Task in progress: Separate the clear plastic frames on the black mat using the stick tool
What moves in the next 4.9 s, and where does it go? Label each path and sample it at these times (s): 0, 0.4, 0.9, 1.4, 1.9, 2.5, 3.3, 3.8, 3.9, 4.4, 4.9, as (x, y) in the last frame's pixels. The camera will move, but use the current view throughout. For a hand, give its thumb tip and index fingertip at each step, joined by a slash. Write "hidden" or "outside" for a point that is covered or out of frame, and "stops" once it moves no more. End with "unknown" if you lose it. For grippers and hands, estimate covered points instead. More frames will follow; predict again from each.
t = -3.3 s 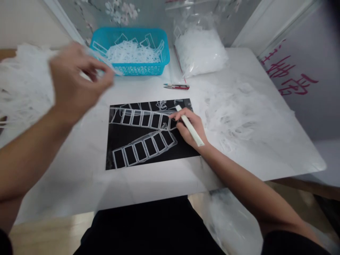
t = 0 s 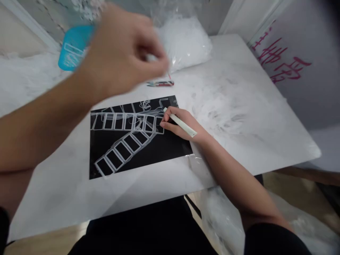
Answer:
white flat stick tool: (180, 123) (183, 120) (175, 126) (143, 129) (142, 133) (142, 133) (131, 135) stops
long strip of clear plastic frames: (129, 122) (129, 122) (122, 123) (123, 119) (124, 120) (110, 118) (110, 119) (115, 119) stops
bunch of small clear plastic frames: hidden hidden hidden (108, 114) (109, 114) (96, 112) (75, 108) (92, 114) (97, 115) stops
left hand: (186, 62)/(172, 71) (261, 59)/(202, 72) (103, 107)/(113, 97) (116, 127)/(120, 128) (117, 127)/(120, 128) (71, 90)/(72, 98) (85, 105)/(89, 100) (105, 126)/(109, 126) (107, 128)/(110, 128) (106, 127)/(108, 130) (109, 129)/(110, 131)
right hand: (163, 124)/(167, 122) (163, 119)/(170, 120) (160, 107)/(154, 116) (123, 126)/(132, 129) (124, 130)/(129, 135) (126, 130)/(130, 135) (112, 132)/(117, 135) stops

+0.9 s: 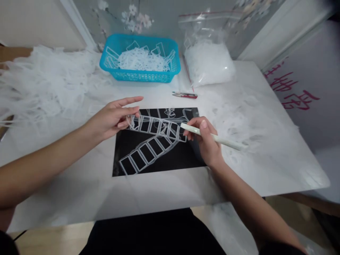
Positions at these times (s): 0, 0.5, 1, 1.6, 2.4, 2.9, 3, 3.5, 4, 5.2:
white flat stick tool: (214, 137) (175, 135) (172, 139) (172, 139) (161, 138) stops
long strip of clear plastic frames: (157, 127) (154, 123) (154, 124) (145, 120) stops
bunch of small clear plastic frames: hidden (138, 115) (138, 115) (129, 111) (113, 105) (125, 113) (126, 114) (124, 113) (126, 114) (123, 113)
left hand: (141, 109)/(147, 101) (144, 129)/(146, 129) (144, 128)/(145, 130) (116, 90)/(114, 97) (123, 104)/(126, 100) (135, 126)/(136, 126) (134, 128)/(136, 128) (134, 127)/(133, 130) (135, 129)/(135, 130) (135, 122)/(132, 124)
right hand: (202, 119)/(189, 125) (156, 129)/(162, 133) (153, 133)/(157, 138) (155, 133)/(158, 138) (143, 133)/(146, 137) stops

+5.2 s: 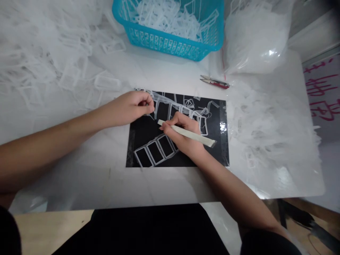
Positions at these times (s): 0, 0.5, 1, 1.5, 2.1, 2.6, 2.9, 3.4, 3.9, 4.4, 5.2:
white flat stick tool: (186, 133) (186, 133) (231, 130) (219, 144) (207, 188) (217, 137) (215, 136) (213, 133) (280, 139) (246, 146) (208, 143)
long strip of clear plastic frames: (169, 110) (167, 109) (168, 112) (180, 114) (171, 117) (175, 119) (174, 117) (174, 118) (177, 126) (172, 115) (172, 116)
ladder-like strip of clear plastic frames: (160, 148) (160, 148) (160, 148) (160, 148) (172, 155) stops
bunch of small clear plastic frames: (142, 95) (119, 90) (145, 99) (171, 108) (166, 101) (166, 102) (167, 103) (161, 96) (183, 106) (197, 113) (157, 103)
left hand: (155, 108)/(151, 111) (110, 49)/(105, 57) (136, 68)/(132, 71) (177, 101)/(177, 100) (173, 123)/(169, 125) (172, 122)/(168, 123) (172, 123)/(169, 124) (180, 94)/(173, 97) (324, 112)/(334, 93) (202, 134)/(199, 132) (166, 126)/(165, 124)
right hand: (165, 125)/(169, 130) (166, 125)/(170, 130) (205, 109)/(210, 116) (197, 130)/(201, 133) (192, 173)/(197, 176) (206, 121)/(187, 122) (202, 120)/(187, 120) (202, 118)/(187, 123) (242, 119)/(234, 123) (218, 134)/(223, 140) (182, 133)/(190, 140)

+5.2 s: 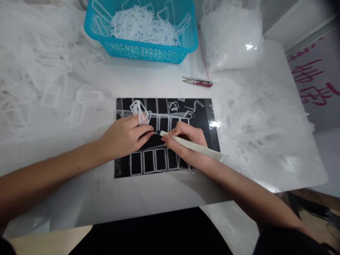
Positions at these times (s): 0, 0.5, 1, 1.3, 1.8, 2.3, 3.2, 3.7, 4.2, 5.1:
white flat stick tool: (191, 145) (190, 145) (189, 145) (190, 144) (199, 144) (204, 143) (199, 143) (198, 138) (228, 133) (209, 139)
bunch of small clear plastic frames: (140, 111) (143, 111) (145, 114) (144, 110) (115, 94) (154, 114) (153, 112) (125, 101) (169, 109) (164, 112)
left hand: (152, 132)/(151, 130) (150, 129)/(151, 130) (154, 133)/(154, 132) (154, 129)/(153, 130) (117, 75)/(117, 79) (165, 133)/(164, 133) (163, 133)/(163, 134) (126, 83)/(119, 89) (177, 127)/(183, 124) (172, 133)/(170, 136)
right hand: (165, 138)/(174, 145) (164, 137)/(172, 144) (164, 138)/(173, 144) (164, 137)/(173, 144) (173, 133)/(182, 140) (176, 137)/(187, 144) (175, 137)/(184, 144) (175, 135)/(187, 138) (199, 126)/(210, 128) (184, 137)/(193, 139)

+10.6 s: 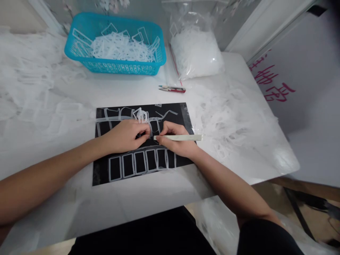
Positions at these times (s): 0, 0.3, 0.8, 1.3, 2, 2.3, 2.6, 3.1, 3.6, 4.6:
white flat stick tool: (178, 137) (177, 138) (177, 137) (175, 131) (176, 131) (175, 136) (176, 139) (176, 140) (176, 145) (193, 158)
bunch of small clear plastic frames: (140, 115) (140, 116) (140, 116) (140, 115) (139, 116) (139, 118) (140, 119) (141, 121) (98, 93) (140, 116)
left hand: (147, 134)/(146, 137) (147, 134)/(145, 137) (147, 134)/(146, 137) (146, 133)/(145, 136) (144, 135)/(145, 137) (144, 135)/(145, 138) (143, 134)/(145, 137) (144, 135)/(146, 136) (97, 82)/(97, 88) (150, 133)/(149, 136)
right hand: (157, 138)/(166, 138) (157, 138)/(166, 138) (157, 137)/(166, 138) (157, 131)/(167, 132) (159, 134)/(166, 133) (156, 135)/(163, 136) (154, 137)/(163, 141) (154, 138)/(160, 143) (155, 139)/(163, 144) (179, 138)/(181, 145)

